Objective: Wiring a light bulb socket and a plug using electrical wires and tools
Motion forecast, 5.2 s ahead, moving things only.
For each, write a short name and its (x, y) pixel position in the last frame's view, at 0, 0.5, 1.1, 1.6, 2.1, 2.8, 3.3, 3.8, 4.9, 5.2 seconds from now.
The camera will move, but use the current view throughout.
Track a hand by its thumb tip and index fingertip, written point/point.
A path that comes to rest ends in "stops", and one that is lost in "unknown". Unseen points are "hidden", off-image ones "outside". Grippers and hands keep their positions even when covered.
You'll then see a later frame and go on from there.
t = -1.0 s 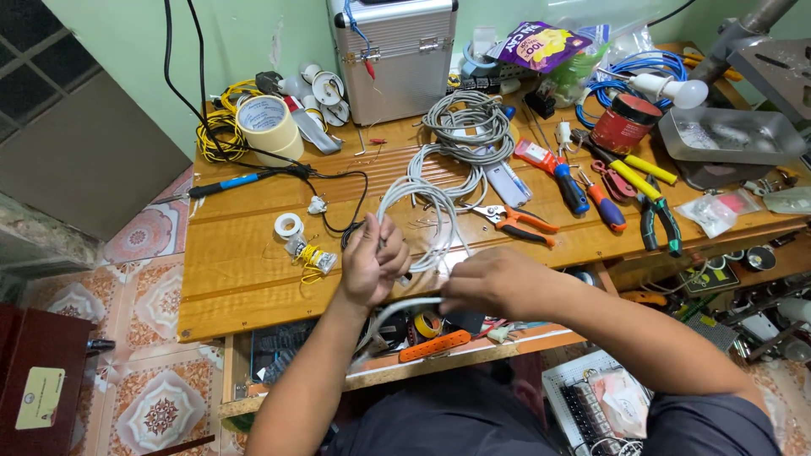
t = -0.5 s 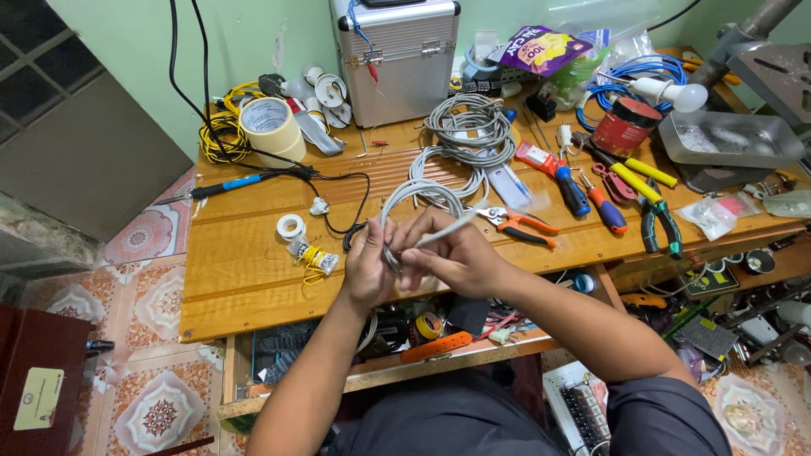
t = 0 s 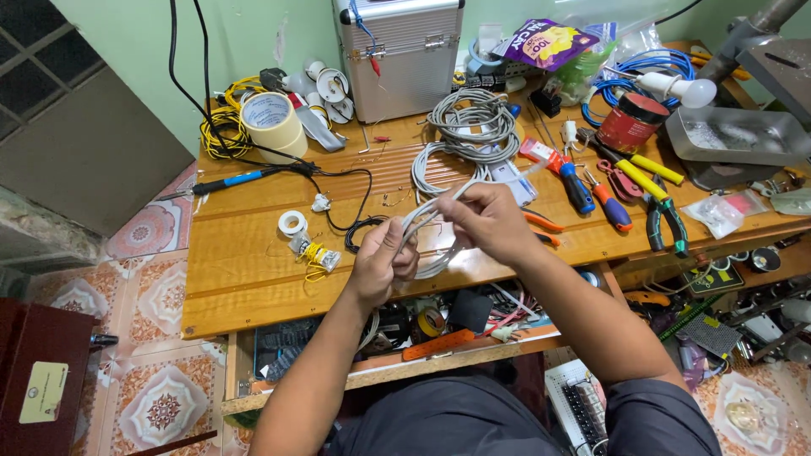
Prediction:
light gray coiled cable: (424, 237) (427, 237) (437, 256) (433, 246) (419, 225) (412, 223) (414, 225) (417, 226) (443, 258) (447, 268)
left hand: (394, 219)/(409, 245) (386, 209)/(398, 234) (411, 228)/(413, 254) (395, 219)/(399, 242) (377, 209)/(385, 232) (367, 210)/(380, 231) (367, 209)/(378, 231) (372, 209)/(383, 232) (420, 233)/(423, 260) (426, 242)/(423, 273)
right hand: (441, 203)/(440, 211) (469, 198)/(461, 171) (474, 202)/(468, 207) (478, 206)/(475, 201) (462, 212)/(449, 212) (435, 238)/(430, 202) (470, 211)/(455, 203) (460, 215)/(446, 202) (468, 226)/(439, 221) (456, 244)/(433, 247)

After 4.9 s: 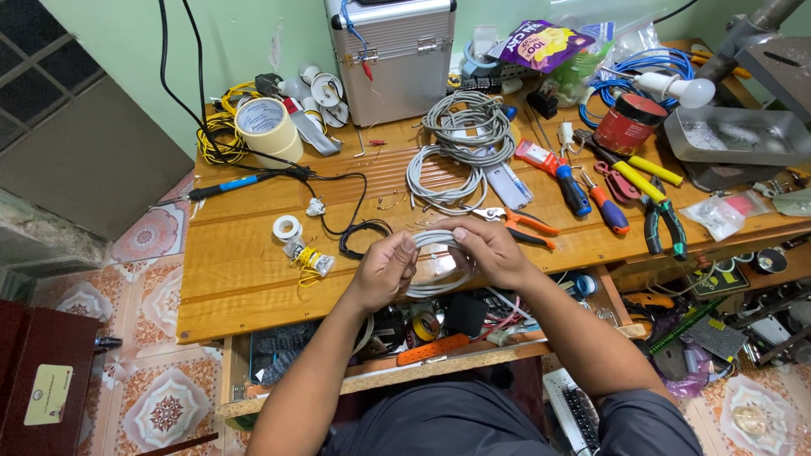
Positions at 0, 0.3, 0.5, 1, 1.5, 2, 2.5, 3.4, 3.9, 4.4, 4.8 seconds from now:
light gray coiled cable: (433, 262) (437, 273) (431, 265) (418, 233) (419, 234) (430, 236) (280, 172) (282, 205) (359, 217) (382, 236) (379, 239)
cream masking tape roll: (265, 123) (265, 123) (265, 123) (265, 123) (265, 123) (265, 123) (265, 123) (265, 123) (265, 123) (265, 123) (267, 99)
left hand: (411, 237)/(414, 265) (417, 246)/(414, 277) (412, 241)/(416, 268) (374, 220)/(402, 236) (378, 228)/(397, 253) (385, 228)/(398, 250) (226, 205)/(248, 211) (225, 223)/(252, 255) (338, 249)/(333, 272) (358, 254)/(378, 251) (342, 244)/(366, 227)
right hand: (458, 230)/(430, 225) (444, 249)/(423, 252) (429, 251)/(417, 241) (427, 205)/(416, 202) (426, 189)/(413, 192) (444, 195)/(432, 187) (510, 163)/(506, 158) (551, 93)/(546, 92) (579, 70)/(577, 72) (293, 150)/(268, 131) (285, 119)/(284, 113)

